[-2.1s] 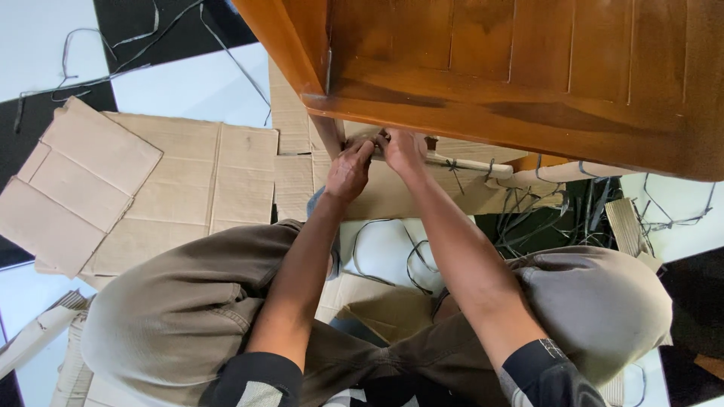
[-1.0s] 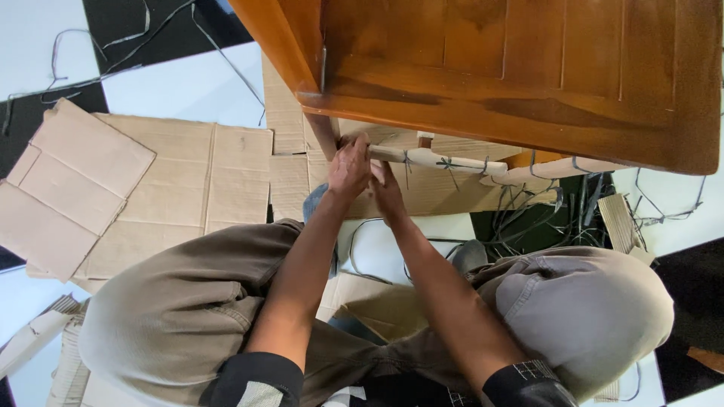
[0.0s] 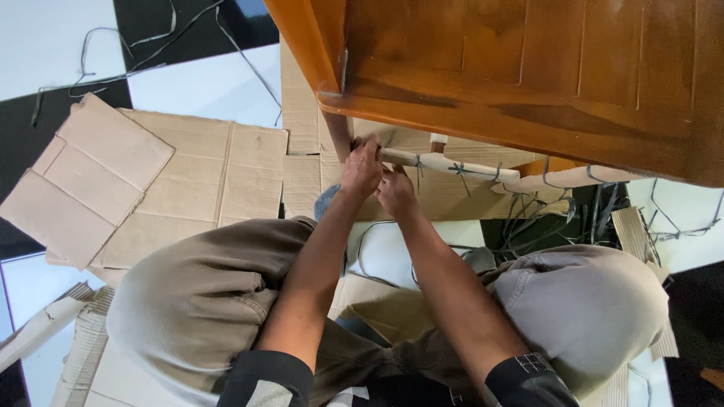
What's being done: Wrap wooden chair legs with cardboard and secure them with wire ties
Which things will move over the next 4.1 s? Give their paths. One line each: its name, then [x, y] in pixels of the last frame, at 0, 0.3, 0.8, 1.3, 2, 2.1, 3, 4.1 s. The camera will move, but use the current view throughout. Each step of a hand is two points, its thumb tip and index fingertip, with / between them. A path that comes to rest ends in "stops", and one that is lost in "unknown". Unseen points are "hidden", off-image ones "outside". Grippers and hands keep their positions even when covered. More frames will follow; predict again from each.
left hand: [381, 148]/[378, 144] [382, 148]/[379, 140] [383, 147]/[380, 146] [386, 148]/[383, 146] [384, 148]/[381, 148] [384, 149]/[381, 149] [373, 166]/[372, 172] [374, 178]/[368, 173]
right hand: [398, 164]/[386, 164] [392, 168]/[393, 157] [381, 161]/[378, 156] [388, 168]/[384, 156] [378, 164]/[374, 170] [374, 173]/[372, 173] [372, 179]/[369, 181] [381, 163]/[379, 162]

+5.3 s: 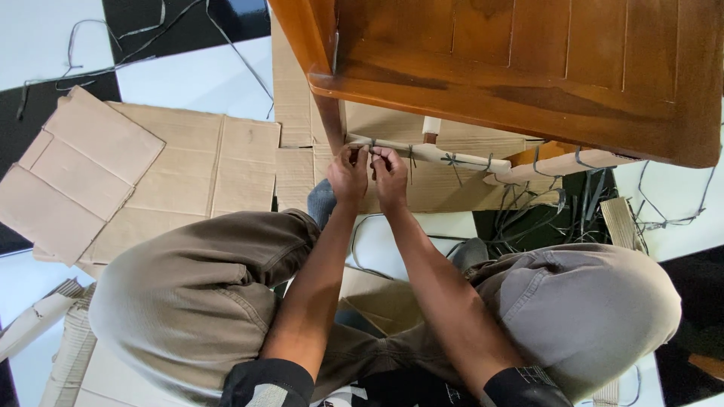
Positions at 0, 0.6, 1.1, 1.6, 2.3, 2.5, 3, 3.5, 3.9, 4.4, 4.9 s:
left hand: [367, 146]/[361, 157] [372, 147]/[363, 151] [362, 147]/[363, 163] [364, 148]/[362, 159] [363, 145]/[365, 152] [352, 148]/[358, 160] [369, 143]/[369, 147] [368, 131]/[367, 138] [364, 129]/[362, 134] [366, 145]/[362, 128] [367, 141]/[364, 138]

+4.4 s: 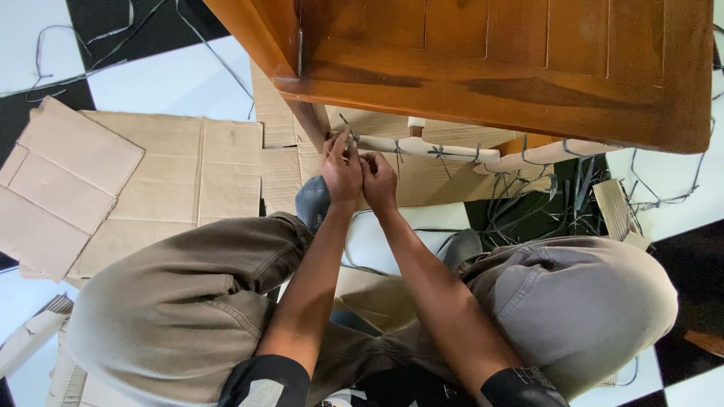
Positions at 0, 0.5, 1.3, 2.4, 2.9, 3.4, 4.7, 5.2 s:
left hand: [351, 144]/[345, 127] [352, 139]/[349, 136] [356, 144]/[351, 142] [355, 146]/[356, 142] [357, 146]/[358, 142] [354, 147]/[354, 145] stops
right hand: [363, 158]/[361, 158] [361, 159]/[358, 161] [364, 161]/[358, 148] [359, 156]/[355, 157] [360, 152]/[358, 152] [361, 146]/[363, 142] [361, 150]/[357, 145] [361, 150]/[358, 145]

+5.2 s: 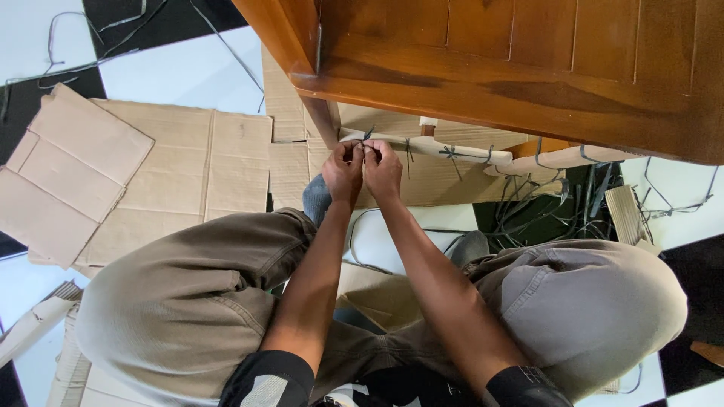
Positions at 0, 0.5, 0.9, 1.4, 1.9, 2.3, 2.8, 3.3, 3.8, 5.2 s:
left hand: [359, 146]/[358, 145] [353, 142]/[350, 142] [354, 137]/[351, 140] [362, 148]/[362, 156] [362, 146]/[360, 152] [365, 148]/[363, 153] [362, 150]/[361, 153] [362, 152]/[362, 159] [347, 152]/[343, 159] [280, 90]/[316, 70]
right hand: [368, 147]/[365, 143] [369, 153]/[369, 153] [368, 158]/[367, 159] [369, 159]/[369, 163] [368, 163]/[368, 166] [369, 165]/[369, 168] [368, 165]/[367, 170] [368, 177]/[367, 180] [384, 172]/[384, 174] [504, 130]/[557, 132]

